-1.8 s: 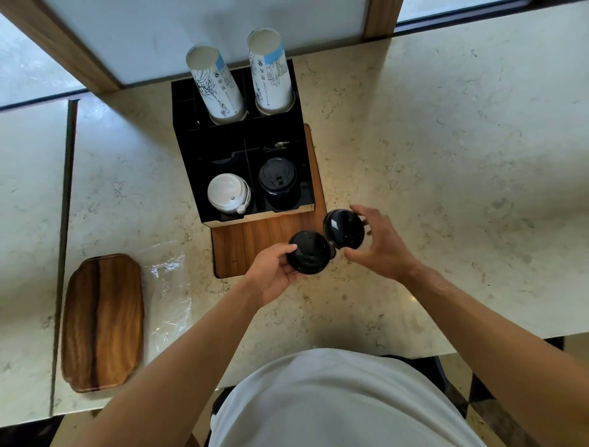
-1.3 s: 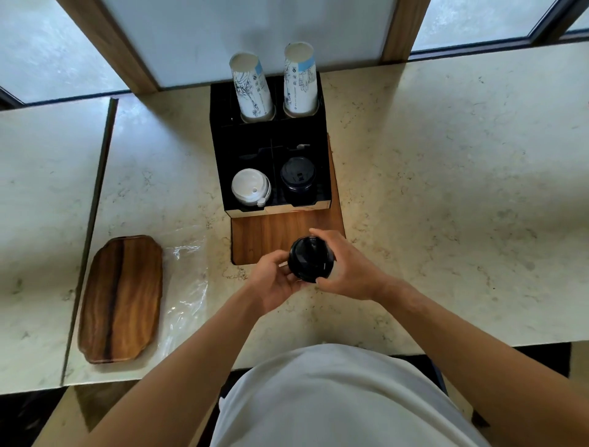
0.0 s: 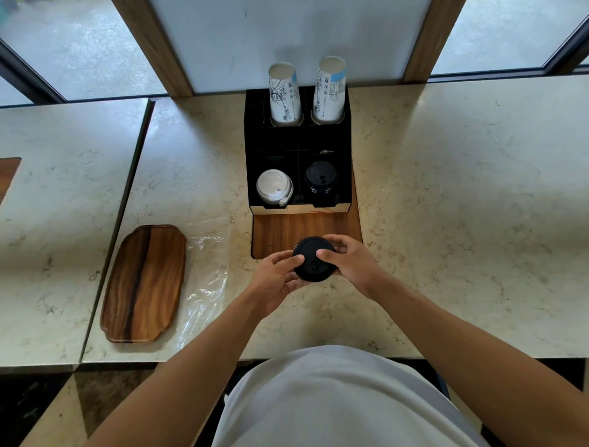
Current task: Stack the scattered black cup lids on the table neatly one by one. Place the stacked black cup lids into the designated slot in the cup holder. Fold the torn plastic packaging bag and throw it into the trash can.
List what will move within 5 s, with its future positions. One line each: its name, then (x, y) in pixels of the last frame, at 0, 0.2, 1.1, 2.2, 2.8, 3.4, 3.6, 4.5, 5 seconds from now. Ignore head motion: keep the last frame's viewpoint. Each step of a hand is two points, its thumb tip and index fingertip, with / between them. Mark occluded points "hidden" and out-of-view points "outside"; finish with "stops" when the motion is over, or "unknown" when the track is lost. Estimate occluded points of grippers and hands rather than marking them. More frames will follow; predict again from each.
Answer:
stack of black cup lids: (314, 259) (309, 250) (323, 176) (321, 168) stops
clear plastic bag: (202, 286) (202, 286) (202, 286) (202, 286) (202, 286) (202, 286) (202, 286) (220, 284) (242, 284)
left hand: (302, 257)/(303, 256) (297, 250)/(292, 250) (308, 178)/(306, 179) (305, 175)/(304, 184) (304, 171)/(307, 179) (274, 199)/(268, 195) (244, 224)/(242, 220) (193, 291)/(192, 283) (215, 280)/(207, 276)
right hand: (318, 252)/(323, 240) (325, 244)/(324, 241) (342, 169)/(345, 173) (335, 165)/(338, 162) (335, 171)/(344, 161) (309, 209)/(311, 198) (280, 235)/(280, 225) (219, 285)/(229, 279) (245, 265)/(246, 270)

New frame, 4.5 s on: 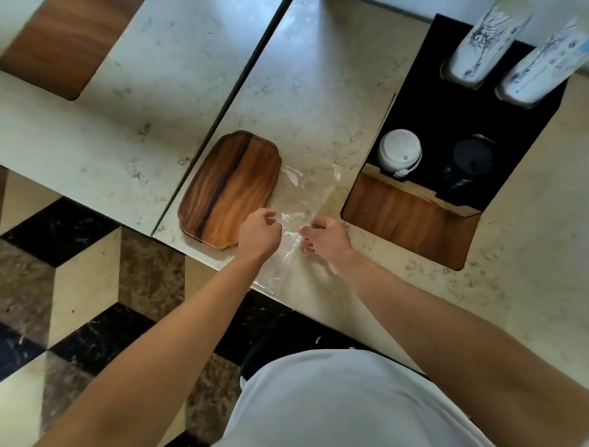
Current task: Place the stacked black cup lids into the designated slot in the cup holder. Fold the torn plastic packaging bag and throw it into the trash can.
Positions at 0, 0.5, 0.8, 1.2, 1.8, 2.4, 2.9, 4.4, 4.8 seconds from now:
clear plastic bag: (294, 226) (317, 237) (353, 233) (383, 223) (400, 224) (384, 241) (384, 244) (375, 260) (379, 249)
left hand: (274, 223)/(273, 213) (299, 222)/(291, 214) (329, 227)/(334, 229) (361, 236)/(370, 232) (375, 267)/(388, 247) (391, 255)/(392, 253) (375, 251)/(388, 245) (389, 259)/(392, 245) (377, 253)/(368, 243)
right hand: (300, 229)/(309, 226) (335, 223)/(335, 229) (371, 230)/(369, 238) (409, 250)/(405, 237) (426, 259)/(421, 258) (415, 260)/(403, 267) (415, 264)/(412, 245) (406, 247)/(405, 245) (408, 252)/(419, 237)

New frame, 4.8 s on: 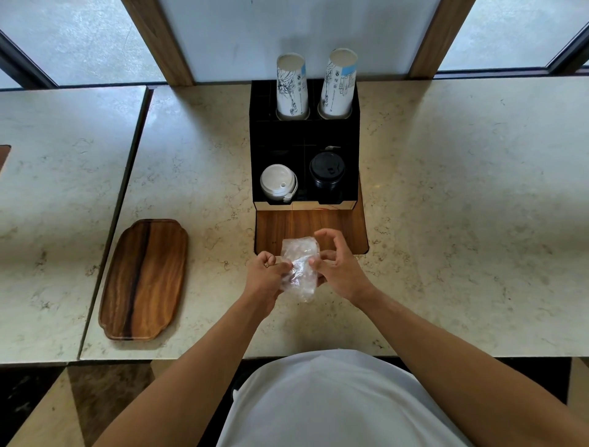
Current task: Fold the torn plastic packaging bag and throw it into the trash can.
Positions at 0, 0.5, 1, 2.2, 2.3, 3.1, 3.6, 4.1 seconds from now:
clear plastic bag: (300, 266) (305, 266) (303, 270) (324, 275) (336, 282) (486, 430) (455, 430) (416, 397)
left hand: (290, 271)/(275, 267) (300, 280)/(298, 252) (296, 271)/(292, 263) (317, 288)/(316, 282) (327, 293)/(324, 283) (469, 427)/(473, 416) (443, 414)/(448, 412) (407, 384)/(412, 385)
right hand: (309, 259)/(311, 243) (307, 279)/(308, 245) (313, 272)/(312, 260) (335, 289)/(340, 277) (345, 294)/(352, 283) outside/(492, 442) outside (412, 412)/(414, 411)

